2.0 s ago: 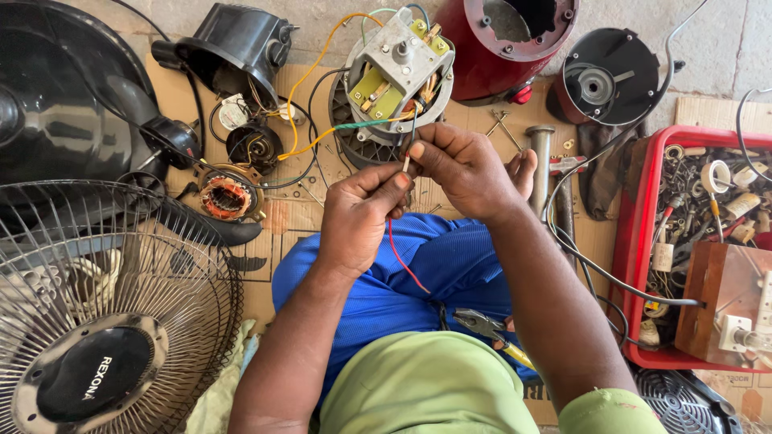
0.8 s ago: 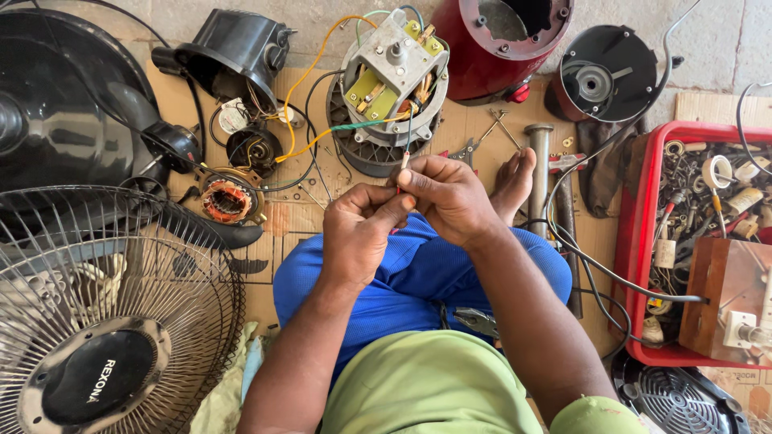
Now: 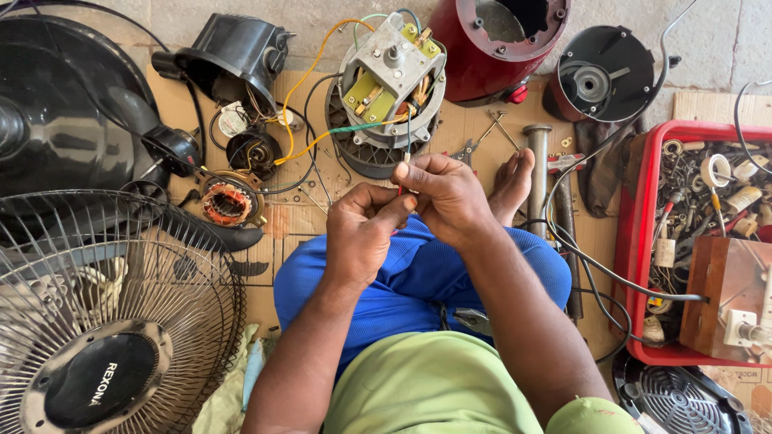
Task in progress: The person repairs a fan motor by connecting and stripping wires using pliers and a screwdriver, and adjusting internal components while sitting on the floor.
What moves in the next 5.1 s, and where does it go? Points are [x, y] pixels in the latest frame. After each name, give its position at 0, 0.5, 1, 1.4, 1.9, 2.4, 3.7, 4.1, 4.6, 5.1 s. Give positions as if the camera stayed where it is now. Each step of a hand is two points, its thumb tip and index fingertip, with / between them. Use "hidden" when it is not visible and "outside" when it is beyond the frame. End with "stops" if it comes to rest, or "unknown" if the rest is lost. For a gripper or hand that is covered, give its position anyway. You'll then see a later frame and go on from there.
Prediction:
thin red wire: [399, 190] [404, 189] [405, 189] [404, 188] [405, 187] [409, 184] hidden hidden [505, 141] [468, 179]
left hand: [410, 201]/[400, 205] [413, 199]/[403, 204] [414, 198]/[406, 203] [413, 196]/[405, 203] [413, 196]/[407, 200] [417, 196]/[409, 201] [387, 122]/[383, 112] [414, 163]/[402, 139] [468, 220]/[449, 173] [473, 253]/[484, 229]
right hand: [404, 164]/[397, 170] [402, 161]/[406, 170] [408, 160]/[409, 168] [408, 162]/[404, 170] [411, 161]/[401, 168] [418, 158]/[410, 166] [476, 17]/[421, 52] [466, 109]/[468, 118] [555, 187]/[540, 158] [516, 265]/[508, 248]

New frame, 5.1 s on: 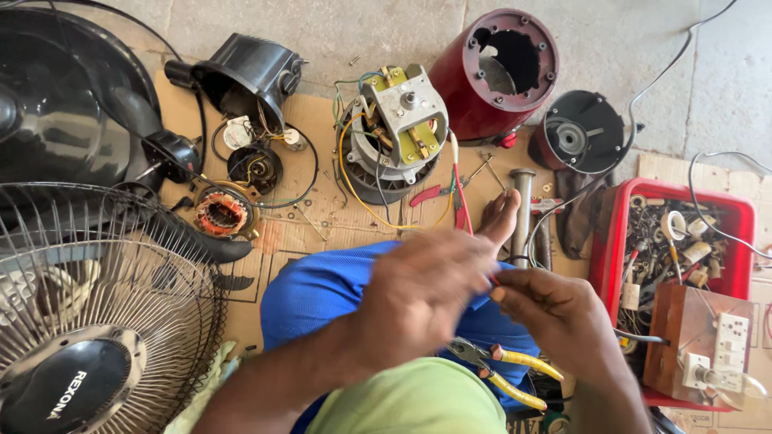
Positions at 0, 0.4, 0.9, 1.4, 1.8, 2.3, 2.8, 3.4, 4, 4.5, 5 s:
thin red wire: [466, 211] [436, 189] [419, 179] [420, 178] [420, 181] [424, 189] [419, 186] [416, 164] [417, 177] [419, 179] [407, 184]
red-handled wire stripper: [449, 195] [449, 195] [449, 195] [449, 195] [449, 195] [458, 192] [456, 192] [468, 192] [465, 196] [464, 195] [479, 187]
left hand: [471, 280]/[484, 257] [473, 258]/[484, 251] [412, 166]/[409, 166] [403, 172]/[403, 163] [395, 173]/[397, 161] [405, 197]/[405, 183] [404, 192]/[395, 171] [408, 160]/[411, 141] [414, 165]/[401, 150] [413, 159]/[405, 142] [389, 184]/[384, 160]
right hand: [503, 296]/[495, 280] [526, 280]/[528, 270] [539, 335]/[545, 331] [500, 391]/[515, 382] [515, 249]/[515, 256] [446, 208]/[471, 197] [447, 200]/[444, 204] [461, 202]/[467, 205] [456, 204]/[455, 210] [455, 204]/[455, 211] [476, 201]/[477, 202]

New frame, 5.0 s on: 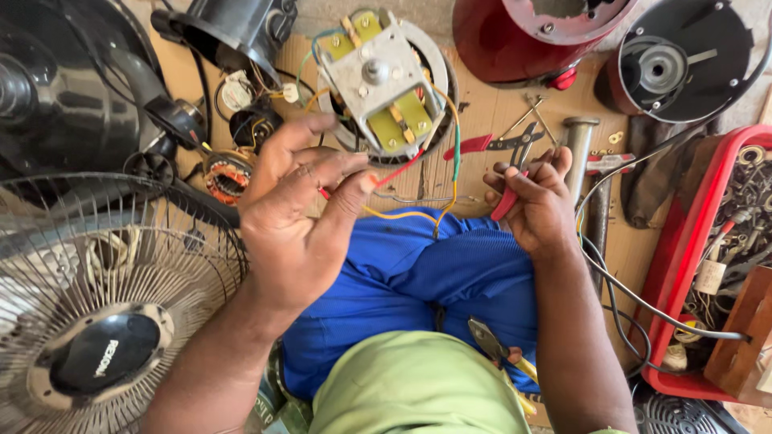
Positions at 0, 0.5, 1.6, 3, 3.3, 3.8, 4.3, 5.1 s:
thin red wire: [393, 175] [402, 177] [470, 172] [506, 191] [507, 194] [488, 196] [478, 175] [473, 172]
red-handled wire stripper: [509, 154] [601, 233] [526, 315] [514, 222] [513, 222] [516, 217] [498, 214] [503, 198]
left hand: [372, 175]/[362, 147] [376, 176]/[368, 145] [461, 188]/[467, 173] [492, 200]/[497, 186] [493, 202]/[498, 191] [505, 221]/[501, 186] [491, 222]/[467, 194] [489, 198]/[486, 149]
right hand: [513, 161]/[514, 163] [631, 254]/[628, 253] [527, 304]/[534, 270] [510, 217]/[539, 169] [508, 211]/[538, 169] [508, 206]/[529, 164] [487, 219]/[503, 154] [494, 212]/[504, 145]

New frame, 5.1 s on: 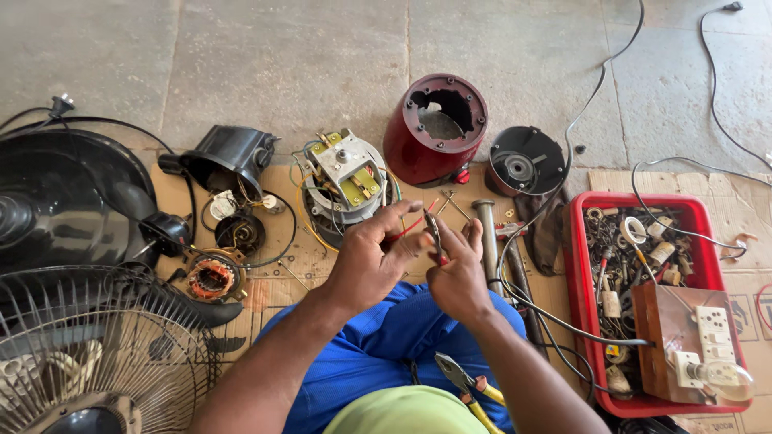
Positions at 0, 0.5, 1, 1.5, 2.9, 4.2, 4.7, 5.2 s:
thin red wire: [413, 225] [420, 217] [426, 215] [427, 222] [383, 206] [385, 209] [413, 251] [405, 253]
red-handled wire stripper: [437, 241] [431, 245] [436, 246] [436, 248] [470, 248] [478, 355] stops
left hand: [427, 241]/[418, 210] [413, 222]/[417, 223] [419, 222]/[420, 221] [425, 236]/[418, 234] [404, 226]/[376, 236] [405, 247]/[407, 237] [407, 257]/[408, 248] [400, 251]/[402, 243]
right hand: [438, 271]/[433, 219] [437, 275]/[429, 220] [434, 279]/[429, 215] [436, 272]/[431, 231] [464, 231]/[460, 212] [507, 315]/[516, 287] [426, 258]/[428, 245] [421, 282]/[432, 235]

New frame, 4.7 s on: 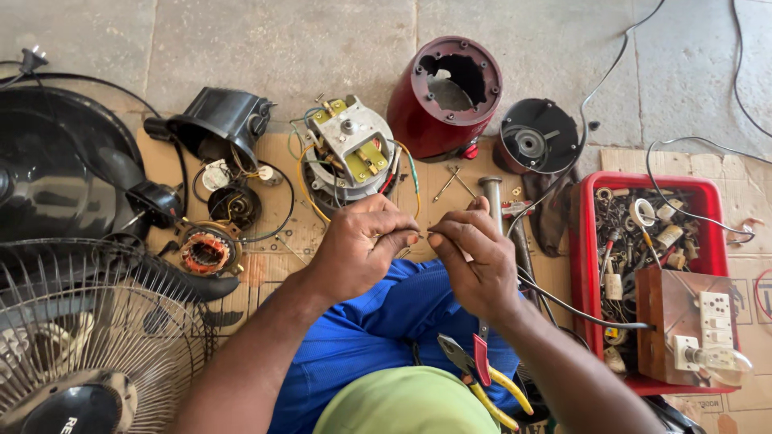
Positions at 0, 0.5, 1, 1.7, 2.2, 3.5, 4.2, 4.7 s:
thin red wire: [420, 231] [410, 233] [414, 232] [410, 232] [416, 233] [383, 187] [365, 172] [366, 169]
left hand: [413, 238]/[414, 228] [405, 231]/[408, 222] [409, 223]/[409, 216] [401, 230]/[406, 223] [404, 231]/[410, 226] [370, 189]/[362, 188] [362, 183]/[354, 185] [358, 179]/[346, 183]
right hand: [433, 239]/[436, 226] [426, 263]/[439, 214] [422, 230]/[426, 212] [429, 230]/[431, 221] [424, 247]/[436, 226] [392, 171]/[394, 160] [388, 155]/[397, 155] [385, 148]/[392, 149]

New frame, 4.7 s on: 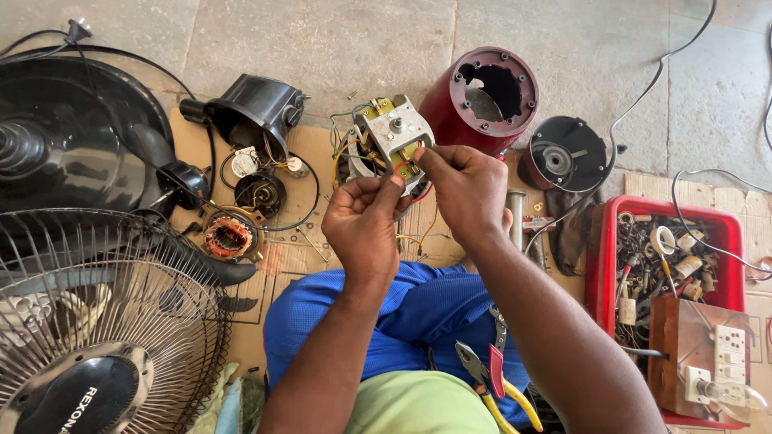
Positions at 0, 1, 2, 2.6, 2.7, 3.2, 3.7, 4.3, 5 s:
thin red wire: [399, 170] [414, 189] [408, 176] [416, 209] [419, 214] [421, 211] [428, 225] [439, 210] [432, 191]
left hand: [391, 180]/[379, 182] [404, 180]/[395, 177] [398, 187]/[400, 179] [406, 204]/[418, 189] [407, 209]/[423, 194] [403, 215]/[418, 202] [418, 230]/[427, 218] [432, 220]/[419, 193] [441, 216]/[441, 211]
right hand: [420, 152]/[426, 153] [425, 186]/[397, 159] [425, 161]/[416, 168] [429, 210]/[426, 212] [430, 218]/[429, 222] [441, 202]/[431, 213] [441, 235]/[437, 224] [474, 173]/[469, 176] [452, 230]/[456, 225]

